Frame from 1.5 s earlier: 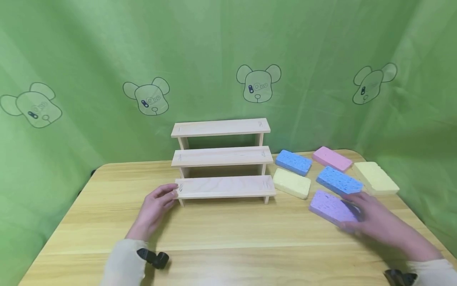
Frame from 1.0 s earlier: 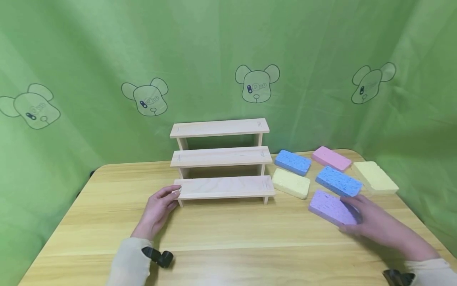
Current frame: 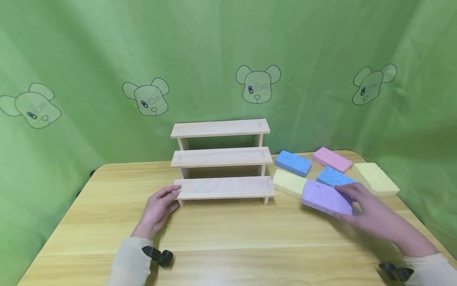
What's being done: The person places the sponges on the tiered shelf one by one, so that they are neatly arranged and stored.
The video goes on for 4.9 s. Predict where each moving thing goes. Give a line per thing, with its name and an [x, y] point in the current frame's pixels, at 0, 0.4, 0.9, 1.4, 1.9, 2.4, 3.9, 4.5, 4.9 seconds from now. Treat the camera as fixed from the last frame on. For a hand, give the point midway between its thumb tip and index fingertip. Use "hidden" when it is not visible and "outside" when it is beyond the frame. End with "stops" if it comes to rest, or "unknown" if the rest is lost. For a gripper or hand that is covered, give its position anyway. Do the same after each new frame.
purple sponge: [327, 198] [315, 188] [302, 178] [293, 171] [293, 169] [284, 163] [256, 148] [246, 141] [239, 138]
right hand: [344, 200] [334, 191] [320, 181] [311, 172] [312, 171] [304, 164] [278, 148] [268, 141] [261, 138]

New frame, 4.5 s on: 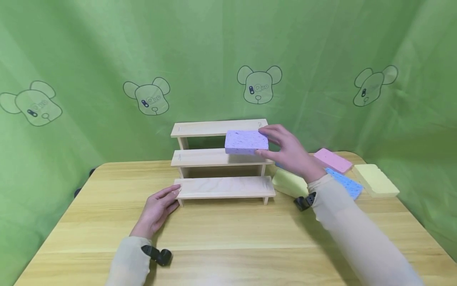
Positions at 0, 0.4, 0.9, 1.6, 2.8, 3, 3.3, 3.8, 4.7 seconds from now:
purple sponge: [246, 141] [239, 138] [232, 134] [221, 128] [212, 123] stops
right hand: [268, 142] [261, 139] [255, 134] [243, 128] [234, 121] [233, 121] [233, 121] [245, 123] [287, 146]

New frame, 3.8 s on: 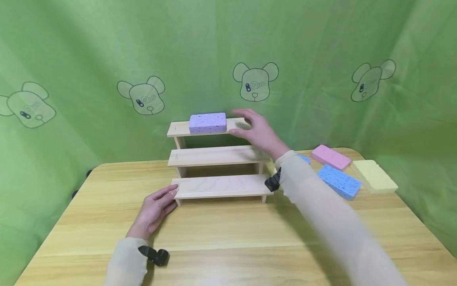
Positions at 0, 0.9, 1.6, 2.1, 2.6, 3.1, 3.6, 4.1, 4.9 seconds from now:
yellow sponge: [273, 171] [273, 171] [273, 171] [273, 171] [273, 171] [285, 183] [286, 183] [287, 184] [290, 183]
right hand: [242, 122] [284, 144] [308, 164] [310, 174] [311, 181] [310, 182] [309, 184] [309, 183] [314, 182]

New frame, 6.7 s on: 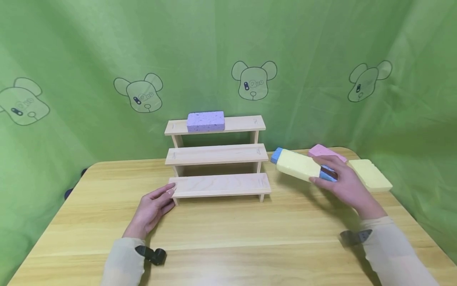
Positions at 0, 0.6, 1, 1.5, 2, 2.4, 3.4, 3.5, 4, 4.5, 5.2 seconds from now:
yellow sponge: [298, 165] [295, 159] [290, 154] [286, 149] [278, 143] [272, 139] [259, 126] [257, 125] [252, 120] [252, 118] [248, 116]
right hand: [320, 168] [318, 162] [315, 156] [310, 149] [302, 144] [296, 141] [282, 127] [281, 125] [275, 120] [273, 119] [270, 115]

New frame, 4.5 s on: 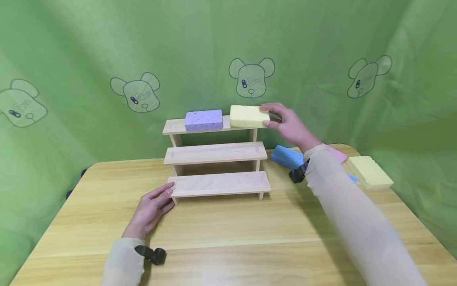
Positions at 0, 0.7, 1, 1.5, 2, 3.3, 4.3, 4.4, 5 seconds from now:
blue sponge: [352, 178] [352, 178] [352, 178] [352, 178] [352, 178] [352, 178] [352, 178] [352, 178] [328, 174]
right hand: [272, 117] [269, 113] [267, 114] [266, 115] [286, 114] [325, 151] [350, 173] [351, 173] [354, 178]

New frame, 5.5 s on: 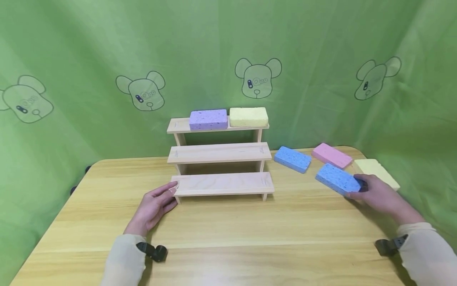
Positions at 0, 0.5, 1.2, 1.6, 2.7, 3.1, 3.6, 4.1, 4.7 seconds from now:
blue sponge: [338, 180] [343, 180] [340, 173] [335, 168] [314, 160] [303, 158] [285, 157] [271, 154] [255, 153]
right hand: [359, 184] [364, 182] [363, 176] [359, 171] [340, 161] [330, 158] [313, 157] [298, 155] [282, 152]

